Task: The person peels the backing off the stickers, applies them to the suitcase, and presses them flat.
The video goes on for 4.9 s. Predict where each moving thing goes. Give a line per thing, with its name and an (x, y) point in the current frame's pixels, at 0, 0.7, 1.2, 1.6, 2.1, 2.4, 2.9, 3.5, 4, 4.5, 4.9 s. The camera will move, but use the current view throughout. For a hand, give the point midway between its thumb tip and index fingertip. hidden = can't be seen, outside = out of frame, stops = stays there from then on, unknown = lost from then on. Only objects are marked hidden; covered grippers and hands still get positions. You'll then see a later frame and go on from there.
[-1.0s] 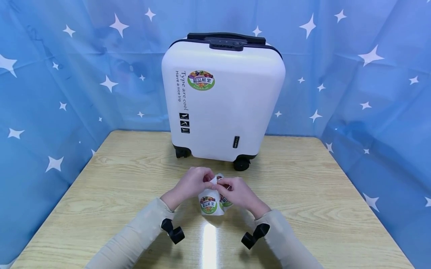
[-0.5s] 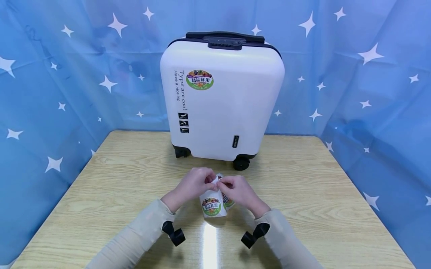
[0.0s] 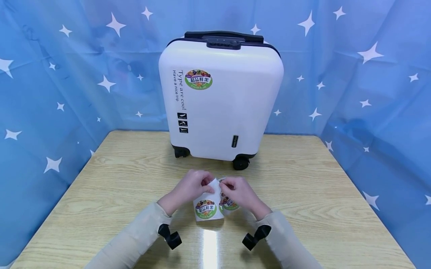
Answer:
oval fruit sticker: (220, 186) (220, 187) (222, 185) (221, 181) (223, 176) (223, 173) (222, 173) (219, 174) (217, 171) (216, 171) (214, 175)
oval fruit sticker: hidden (230, 181) (232, 188) (231, 193) stops
left hand: (220, 187) (210, 190) (206, 190) (204, 192) (206, 185) (214, 178) (221, 170) (221, 166) (219, 167) stops
right hand: (225, 187) (229, 186) (231, 183) (236, 180) (237, 176) (237, 175) (235, 174) (228, 177) (223, 179) stops

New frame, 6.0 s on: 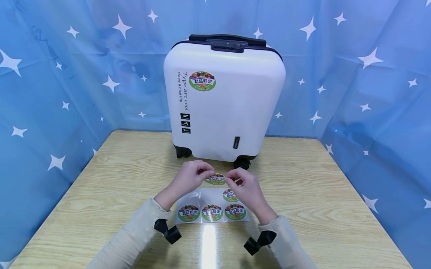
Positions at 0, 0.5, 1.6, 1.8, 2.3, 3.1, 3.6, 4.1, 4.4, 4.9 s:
oval fruit sticker: (216, 179) (220, 172) (222, 164) (223, 161) (227, 151) (228, 137) (227, 127) (227, 117) (228, 111) (230, 101)
left hand: (219, 174) (216, 167) (217, 163) (218, 161) (220, 150) (221, 135) (220, 126) (220, 114) (221, 108) (222, 99)
right hand: (231, 179) (236, 173) (240, 165) (241, 162) (244, 153) (247, 139) (246, 130) (246, 120) (247, 113) (249, 103)

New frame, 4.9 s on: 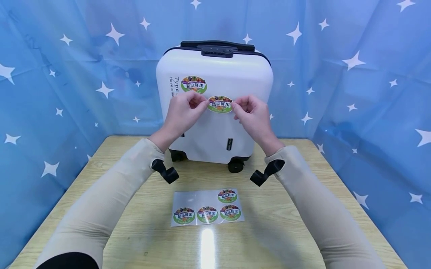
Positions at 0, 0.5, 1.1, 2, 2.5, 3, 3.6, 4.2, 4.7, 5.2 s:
oval fruit sticker: (220, 104) (221, 96) (223, 90) stops
left hand: (213, 102) (215, 91) (216, 85) (216, 84) (215, 83) (209, 85) (217, 80) (213, 89) (215, 95) (221, 84)
right hand: (238, 105) (239, 96) (241, 89) (239, 87) (241, 87) (242, 87) (235, 86) (236, 94) (234, 99) (232, 88)

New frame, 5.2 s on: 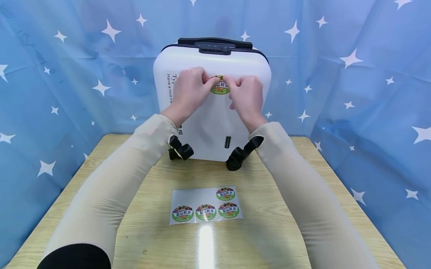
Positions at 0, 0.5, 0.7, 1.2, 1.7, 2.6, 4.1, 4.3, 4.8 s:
left hand: (218, 82) (217, 90) (217, 95) (214, 102) (213, 108) (214, 125) (211, 162) (212, 167) (215, 179)
right hand: (229, 85) (229, 96) (229, 98) (228, 105) (227, 116) (228, 124) (226, 157) (227, 162) (229, 175)

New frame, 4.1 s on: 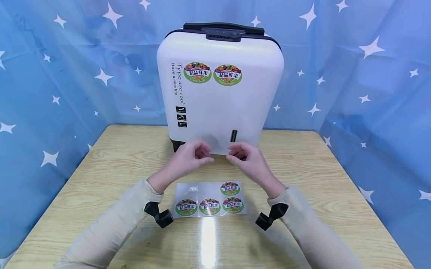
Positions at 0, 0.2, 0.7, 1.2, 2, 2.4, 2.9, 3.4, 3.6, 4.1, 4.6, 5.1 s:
left hand: (217, 157) (217, 163) (220, 176) (220, 180) (223, 186) (221, 188) (222, 187) (225, 181) (226, 178) (226, 175) stops
right hand: (233, 153) (233, 158) (235, 171) (236, 177) (237, 184) (238, 184) (237, 184) (233, 186) (232, 186) (231, 184) stops

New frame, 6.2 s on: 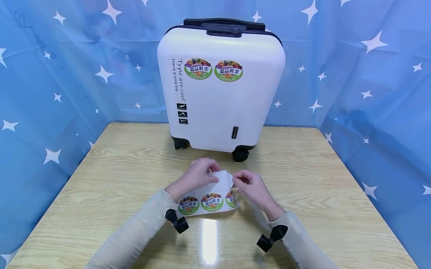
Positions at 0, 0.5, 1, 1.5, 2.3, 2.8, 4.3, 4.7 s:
white sticker backing sheet: (210, 193) (209, 192) (207, 192) (205, 194) (203, 199) stops
oval fruit sticker: (228, 182) (233, 179) (236, 178) (238, 177) (240, 175) (236, 170) (221, 158) (220, 153)
left hand: (225, 176) (222, 177) (220, 177) (218, 178) (216, 178) (223, 172) (217, 149) (217, 149)
right hand: (238, 179) (242, 178) (248, 176) (251, 174) (254, 171) (251, 167) (237, 155) (234, 152)

